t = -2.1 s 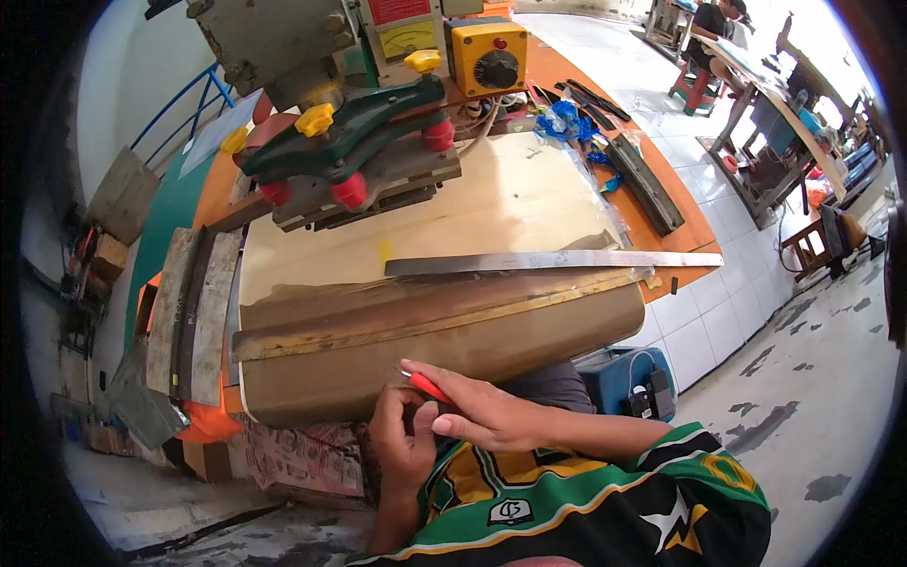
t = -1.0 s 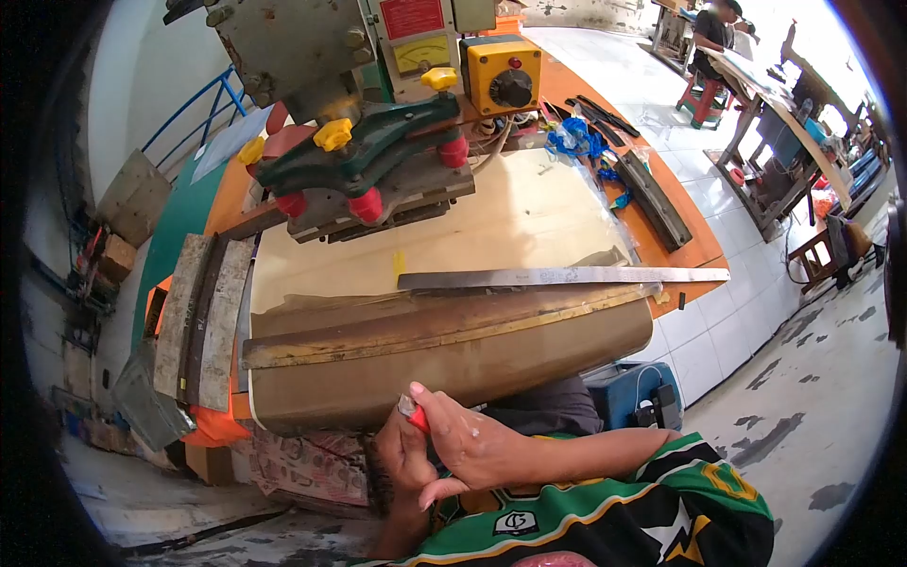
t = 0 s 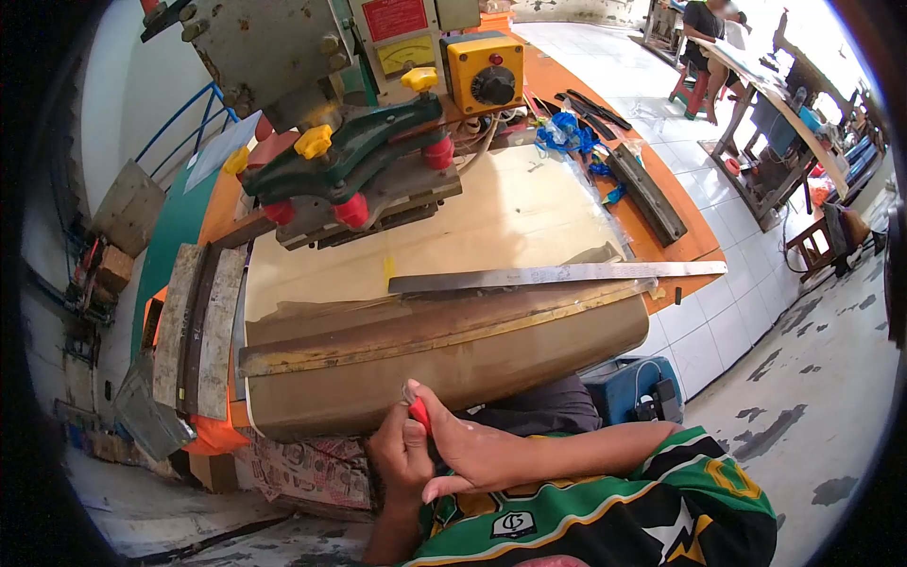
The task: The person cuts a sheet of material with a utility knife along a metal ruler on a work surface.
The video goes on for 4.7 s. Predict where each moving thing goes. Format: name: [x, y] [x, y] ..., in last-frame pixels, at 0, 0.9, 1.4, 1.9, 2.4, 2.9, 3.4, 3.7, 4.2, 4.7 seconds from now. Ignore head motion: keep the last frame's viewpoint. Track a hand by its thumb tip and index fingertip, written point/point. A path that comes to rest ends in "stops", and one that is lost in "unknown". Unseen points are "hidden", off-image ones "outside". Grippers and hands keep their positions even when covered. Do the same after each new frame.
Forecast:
red utility knife: [418, 411] [423, 406] [429, 402] [464, 327] [459, 297] [463, 293] [470, 292] [464, 300] [454, 312] [450, 327]
left hand: [415, 418]/[421, 409] [425, 414]/[417, 421] [417, 411]/[427, 407] [404, 390]/[401, 405] [385, 337]/[388, 355] [392, 343]/[392, 359] [395, 341]/[393, 358] [399, 340]/[398, 357] [409, 341]/[404, 359] [410, 343]/[404, 360]
right hand: [421, 489]/[418, 383] [424, 478]/[416, 382] [420, 453]/[416, 374] [457, 355]/[442, 333] [461, 313]/[439, 315] [467, 306]/[447, 315] [472, 303]/[465, 323] [466, 313]/[459, 324] [452, 330]/[445, 332] [450, 342]/[427, 332]

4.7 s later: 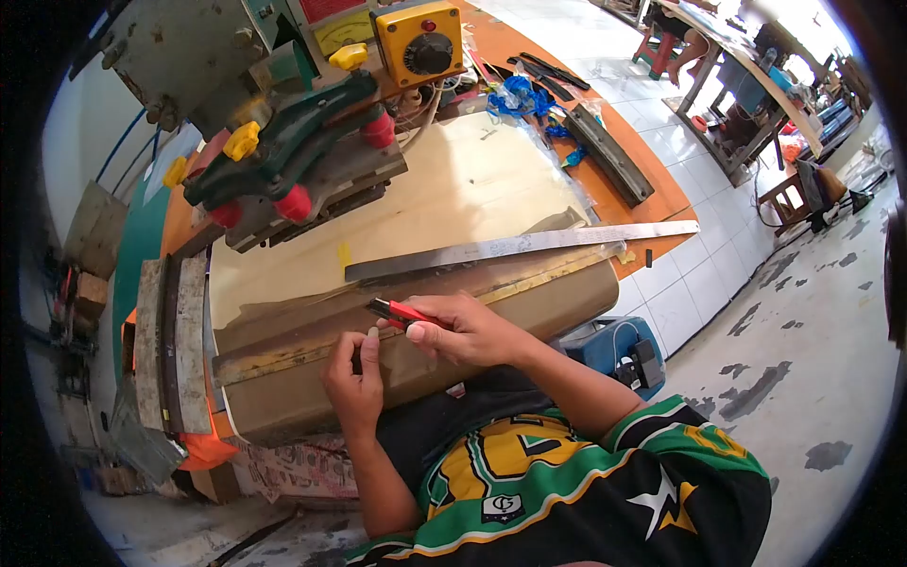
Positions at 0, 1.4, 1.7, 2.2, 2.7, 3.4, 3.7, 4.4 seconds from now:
left hand: [371, 333]/[368, 351] [380, 337]/[374, 346] [382, 335]/[375, 347] [382, 334]/[375, 344] [383, 334]/[374, 347] [424, 329]/[398, 327] [415, 324]/[396, 322] [386, 320]/[383, 318]
right hand: [407, 332]/[385, 321] [402, 339]/[388, 312] [404, 341]/[391, 312] [403, 343]/[392, 319] [403, 342]/[390, 313] [432, 339]/[386, 293] [441, 363]/[382, 278] [413, 392]/[378, 293]

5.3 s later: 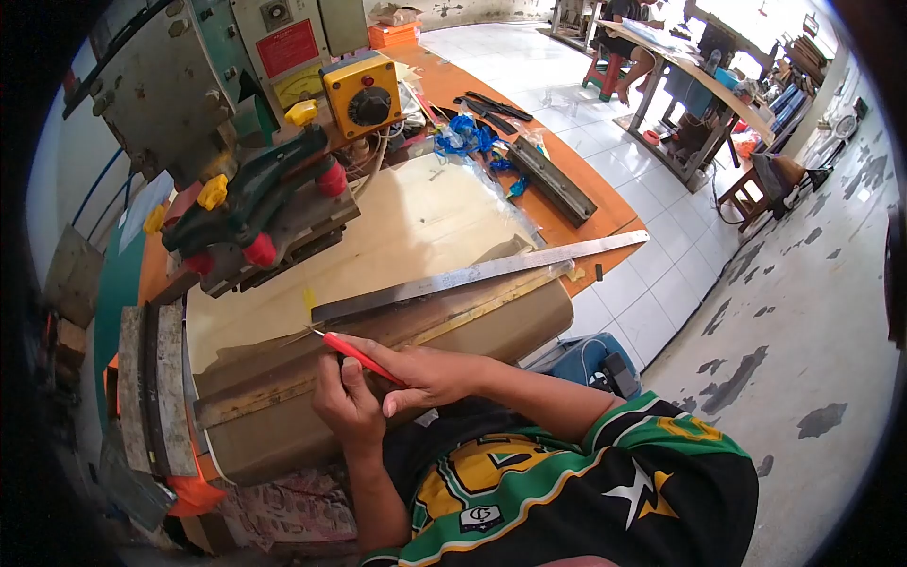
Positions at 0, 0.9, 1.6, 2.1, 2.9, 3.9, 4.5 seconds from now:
left hand: [347, 357]/[347, 352] [348, 354]/[347, 361] [356, 346]/[349, 350] [335, 347]/[362, 349] [342, 337]/[362, 350] [335, 349]/[358, 354] [361, 336]/[355, 349]
right hand: [386, 420]/[336, 331] [393, 428]/[340, 329] [407, 403]/[343, 321] [390, 445]/[352, 322] [387, 429]/[357, 310] [379, 424]/[354, 321] [388, 398]/[353, 303]

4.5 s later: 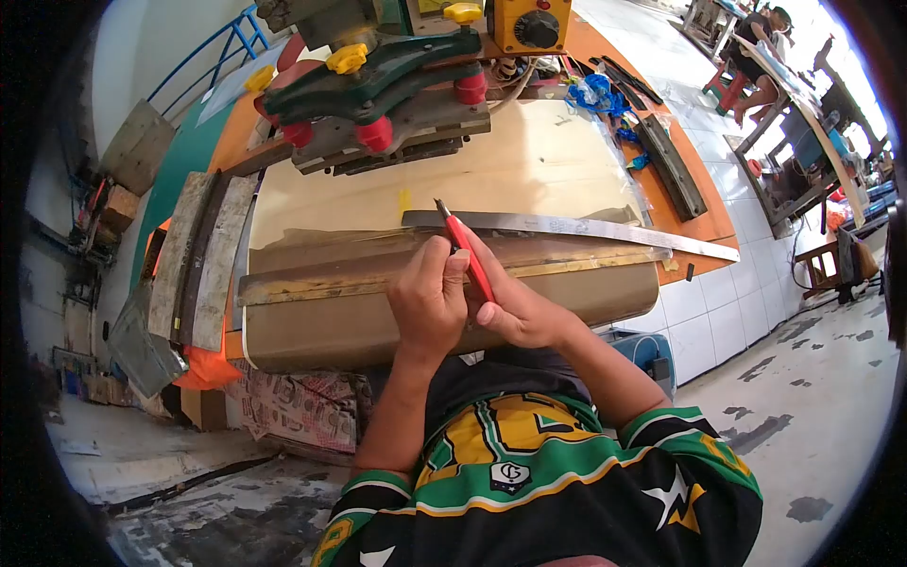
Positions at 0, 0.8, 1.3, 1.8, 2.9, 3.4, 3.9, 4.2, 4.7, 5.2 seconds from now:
left hand: [465, 249]/[452, 261] [455, 249]/[445, 259] [453, 243]/[446, 257] [432, 245]/[456, 268] [468, 238]/[451, 247] [435, 231]/[459, 252] [464, 236]/[453, 251] [441, 227]/[467, 249] [468, 237]/[451, 252] [458, 236]/[446, 249]
right hand: [480, 322]/[465, 214] [474, 314]/[462, 217] [483, 295]/[459, 226] [453, 319]/[460, 228] [491, 272]/[460, 222] [452, 310]/[467, 220] [479, 286]/[468, 208] [453, 311]/[473, 213] [474, 285]/[470, 206] [470, 294]/[475, 205]

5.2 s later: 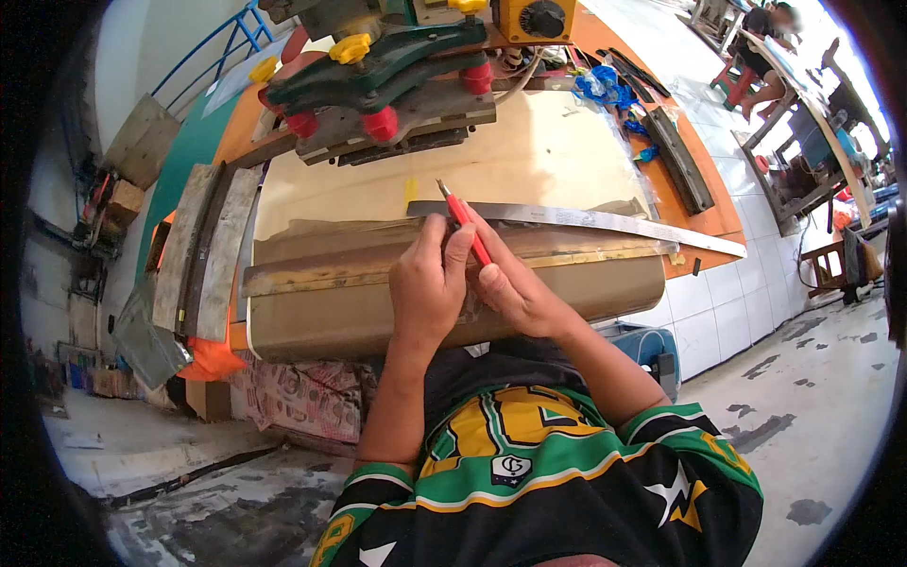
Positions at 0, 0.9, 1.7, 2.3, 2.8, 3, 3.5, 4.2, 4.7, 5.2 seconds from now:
red utility knife: [468, 227] [480, 228] [469, 227] [467, 231] [465, 222] [482, 242] [489, 255] [477, 259] [479, 274] [470, 265]
left hand: [463, 227]/[451, 240] [455, 224]/[465, 254] [448, 237]/[458, 258] [447, 234]/[459, 248] [444, 237]/[458, 242] [419, 241]/[430, 223] [421, 258]/[430, 222] [451, 246]/[449, 237] [450, 261]/[440, 261] [435, 249]/[428, 251]
right hand: [475, 285]/[480, 195] [506, 249]/[469, 212] [482, 267]/[467, 212] [477, 278]/[471, 204] [485, 260]/[465, 234] [491, 251]/[474, 230] [494, 252]/[469, 229] [484, 269]/[468, 258] [491, 283]/[480, 275] [476, 273]/[483, 276]

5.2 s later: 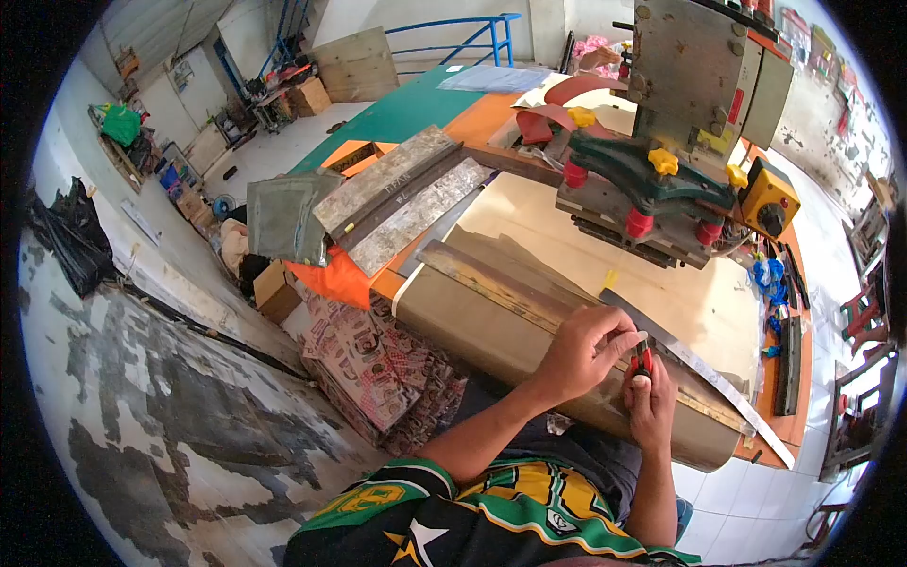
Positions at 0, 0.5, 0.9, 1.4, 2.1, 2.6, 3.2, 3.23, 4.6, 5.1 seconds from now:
red utility knife: [641, 363] [640, 361] [650, 361] [636, 356] [649, 348] [647, 343] [664, 356] [668, 358] [708, 317] [702, 290]
long metal ruler: [706, 371] [706, 371] [706, 371] [706, 371] [706, 371] [706, 371] [706, 371] [706, 371] [717, 324] [705, 292]
left hand: [637, 338]/[628, 336] [632, 337]/[625, 334] [640, 354]/[640, 341] [649, 360]/[659, 362] [656, 359]/[665, 338] [658, 358]/[662, 338] [595, 357]/[605, 327] stops
right hand: [637, 371]/[632, 376] [638, 370]/[630, 374] [650, 364]/[631, 381] [635, 371]/[622, 361] [647, 362]/[633, 352] [646, 361]/[634, 351] [648, 367]/[650, 358] [655, 369]/[660, 357] [724, 328]/[728, 322] [717, 296]/[714, 290]

